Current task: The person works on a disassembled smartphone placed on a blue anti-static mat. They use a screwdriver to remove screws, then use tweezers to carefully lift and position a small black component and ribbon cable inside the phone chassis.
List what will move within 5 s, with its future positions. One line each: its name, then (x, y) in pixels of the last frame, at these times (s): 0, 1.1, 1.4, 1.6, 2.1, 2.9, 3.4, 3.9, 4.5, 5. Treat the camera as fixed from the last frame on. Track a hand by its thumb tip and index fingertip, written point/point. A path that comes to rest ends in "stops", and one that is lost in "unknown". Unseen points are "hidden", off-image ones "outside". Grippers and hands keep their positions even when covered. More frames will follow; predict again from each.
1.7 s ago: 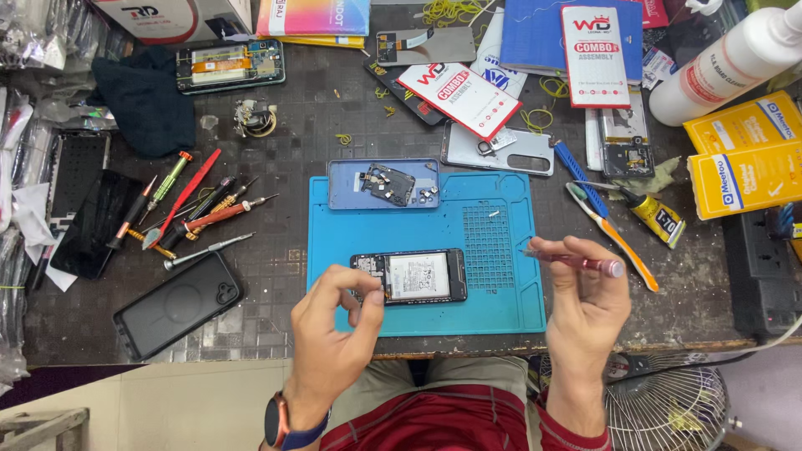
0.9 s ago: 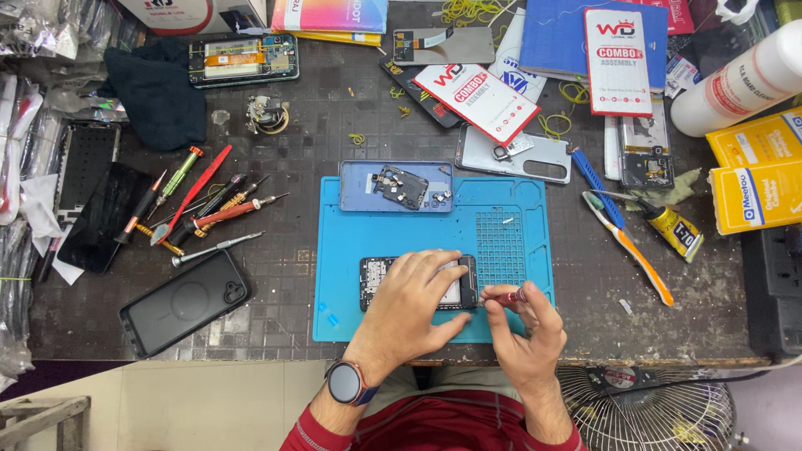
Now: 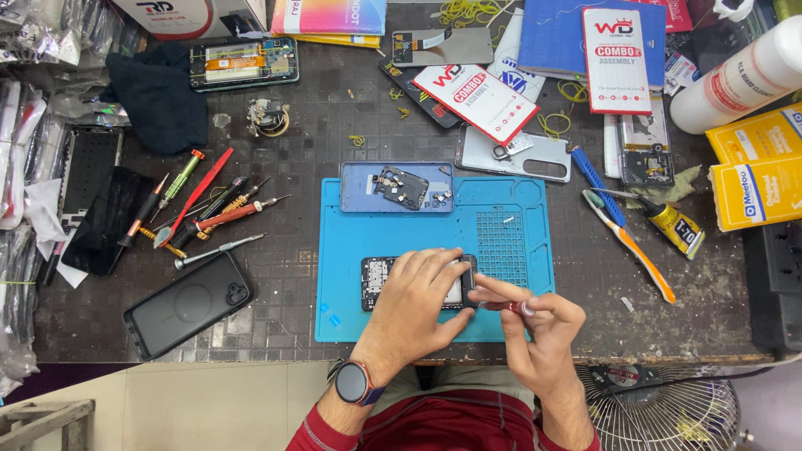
red precision screwdriver: (504, 306) (527, 273) (519, 268) (517, 267) (515, 272) (500, 270) (502, 272) (507, 271) (492, 265) (481, 260)
right hand: (504, 309)/(529, 300) (542, 273)/(567, 261) (534, 270)/(559, 260) (532, 269)/(556, 260) (526, 274)/(551, 265) (502, 276)/(525, 259) (507, 278)/(527, 268) (503, 273)/(534, 265) (503, 270)/(516, 233) (474, 312)/(468, 249)

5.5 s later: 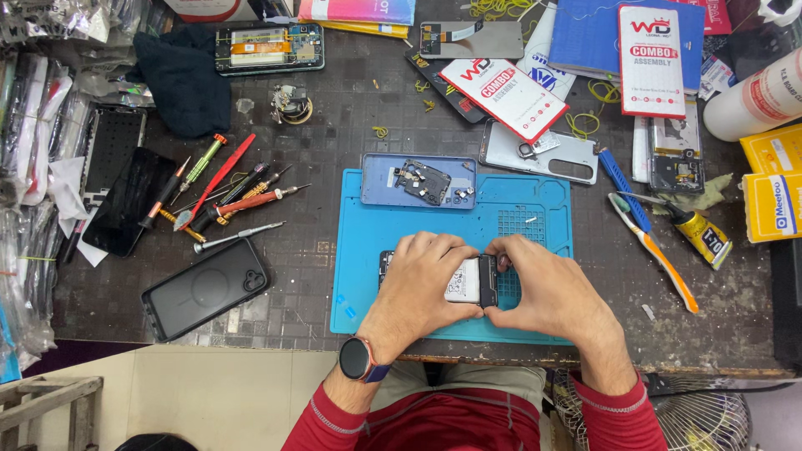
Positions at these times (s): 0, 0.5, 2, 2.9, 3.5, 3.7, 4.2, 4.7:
red precision screwdriver: (503, 262) (522, 250) hidden (604, 215) stops
opened phone with white battery and green board: (437, 279) (438, 278) (441, 273) (443, 274) (440, 263) (430, 201) (427, 176) (421, 157)
blue phone back cover holding small parts: (419, 182) (419, 182) (419, 182) (419, 182) (419, 182) (419, 182) (423, 182) (417, 164)
small black speaker cover: (489, 281) (506, 269) (441, 172) (441, 172) (441, 172) (441, 172) hidden hidden
left hand: (476, 316)/(473, 253) (478, 317)/(474, 253) (480, 312)/(476, 246) (422, 316)/(415, 241) (438, 292)/(449, 233) (428, 230)/(433, 170) (424, 204)/(430, 148) (417, 187)/(426, 127)
right hand: (491, 312)/(491, 249) (504, 300)/(515, 239) (502, 177)/(519, 156) (598, 225)/(594, 205) (595, 225)/(590, 206) (595, 225)/(591, 205) stops

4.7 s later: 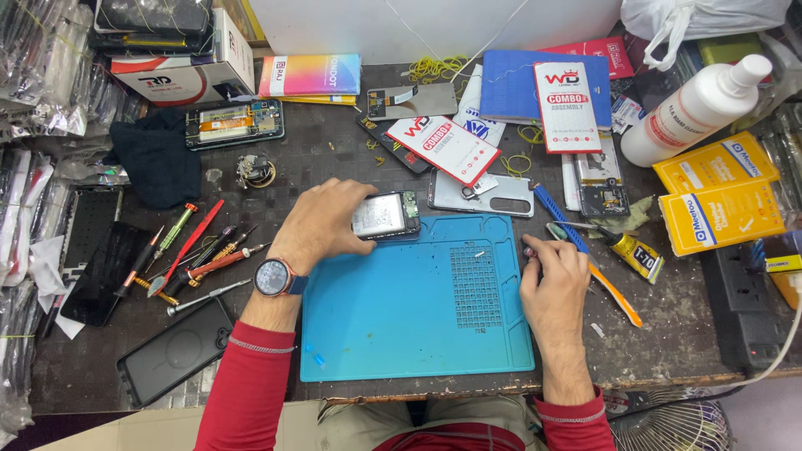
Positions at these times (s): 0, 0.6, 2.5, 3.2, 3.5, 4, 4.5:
red precision screwdriver: (529, 252) (533, 250) (555, 271) stops
opened phone with white battery and green board: (370, 218) (312, 171) stops
blue phone back cover holding small parts: (370, 224) (314, 179) stops
black speaker module with circuit board and cable: hidden hidden (753, 96) (518, 280) (528, 291) (500, 305) (456, 306)
left hand: (369, 245)/(371, 192) (319, 198)/(309, 148) (400, 264)/(393, 264) (402, 266)/(395, 268) (403, 267)/(396, 269) (427, 299)/(416, 281) (446, 326)/(440, 302)
right hand: (534, 259)/(527, 240) (529, 255)/(536, 234) (723, 65)/(714, 54) (526, 264)/(522, 257) (541, 273)/(536, 266) (510, 284)/(510, 269) (468, 280)/(470, 267)

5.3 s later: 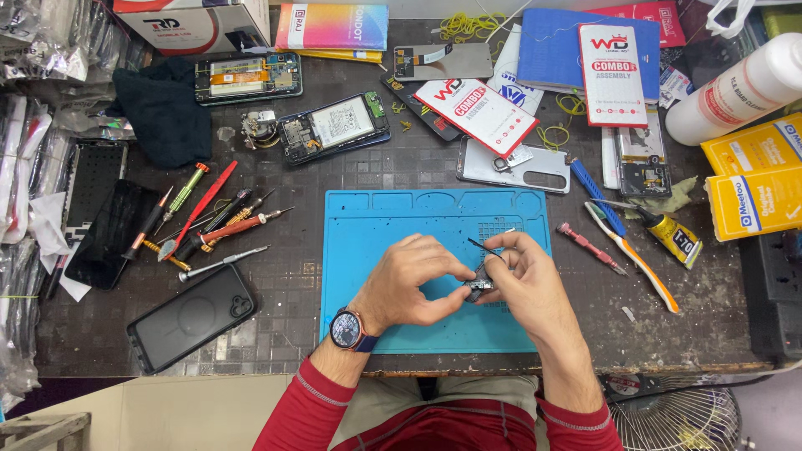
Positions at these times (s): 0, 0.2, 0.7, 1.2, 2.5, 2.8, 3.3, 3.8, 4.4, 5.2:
black speaker module with circuit board and cable: (480, 286) (478, 285) (478, 286) (490, 290) (601, 277) stops
opened phone with yellow-edged battery: (642, 150) (642, 150) (642, 150) (642, 150) (642, 150) (641, 144) (638, 142) (649, 149) (653, 176) (457, 253)
left hand: (464, 292)/(464, 279) (463, 287)/(462, 280) (465, 285)/(462, 281) (461, 286)/(460, 279) (453, 268)/(450, 270) (453, 267)/(450, 269) (452, 267)/(449, 269) (451, 269)/(448, 271) (448, 265)/(446, 265) (432, 250)/(442, 241)
right hand: (487, 257)/(486, 244) (486, 257)/(484, 246) (485, 258)/(483, 247) (500, 260)/(497, 247) (650, 219)/(666, 216) (616, 172)/(680, 152) (609, 166)/(667, 151) (614, 178)/(688, 158) (604, 215)/(690, 187) (427, 298)/(489, 240)

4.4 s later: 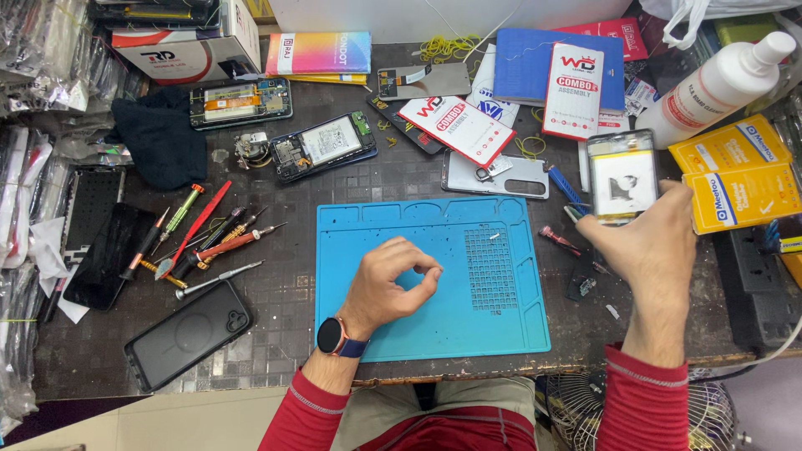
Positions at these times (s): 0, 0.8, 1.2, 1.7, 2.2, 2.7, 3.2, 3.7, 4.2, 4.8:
black speaker module with circuit board and cable: (581, 277) (581, 277) (581, 277) (586, 288) (580, 289) (580, 292) (582, 290) (577, 292) (507, 299) (467, 304)
opened phone with yellow-edged battery: (624, 182) (444, 261) (427, 261) (417, 284) (413, 291) (411, 294) (415, 294) (415, 293) (407, 296) (407, 296)
left hand: (436, 274)/(434, 273) (421, 260)/(430, 251) (401, 247)/(416, 231) (403, 267)/(417, 247) (420, 282)/(421, 261) (415, 268)/(414, 266) (414, 264)/(412, 263) (414, 262)/(411, 260) (453, 293)/(452, 254) (437, 288)/(440, 283)
right hand: (583, 221)/(661, 190) (418, 307)/(474, 248) (505, 300)/(533, 266) (560, 301)/(600, 270) (564, 299)/(590, 273) (569, 298)/(596, 274) (569, 296)/(595, 271) (564, 294)/(582, 271) (497, 313)/(511, 277) (474, 336)/(490, 291)

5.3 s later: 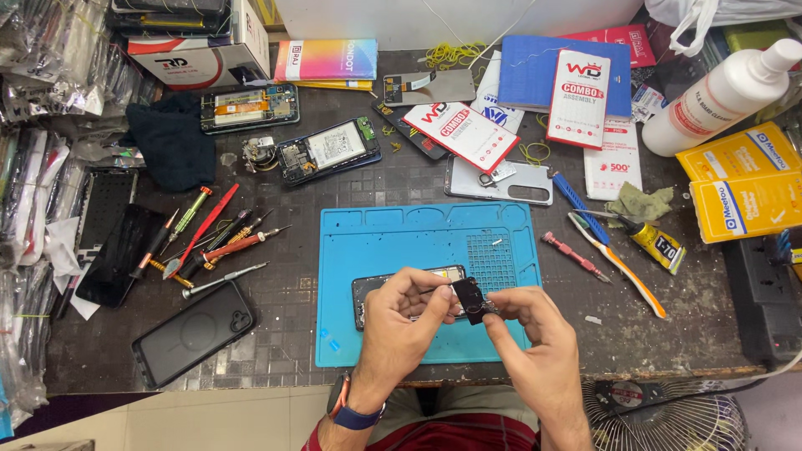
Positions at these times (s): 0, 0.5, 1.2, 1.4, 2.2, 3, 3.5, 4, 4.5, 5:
black speaker module with circuit board and cable: (471, 299) (464, 281) (469, 295) (471, 301) (462, 314) (468, 308) (465, 307) (468, 311) (464, 323) (462, 326)
left hand: (446, 290)/(447, 285) (448, 276)/(448, 268) (447, 329)/(446, 317) (448, 337)/(447, 326) (438, 325)/(434, 314) (435, 306)/(435, 299) (438, 305)/(437, 301) (442, 302)/(442, 299) (443, 299)/(442, 293) (449, 301)/(449, 290)
right hand: (486, 319)/(491, 295) (480, 297)/(484, 278) (487, 299)/(492, 286) (488, 302)/(495, 291) (486, 318)/(491, 305) (495, 322)/(494, 300) (490, 332)/(488, 313) (489, 324)/(494, 309) (484, 313)/(486, 295) (478, 318)/(489, 288)

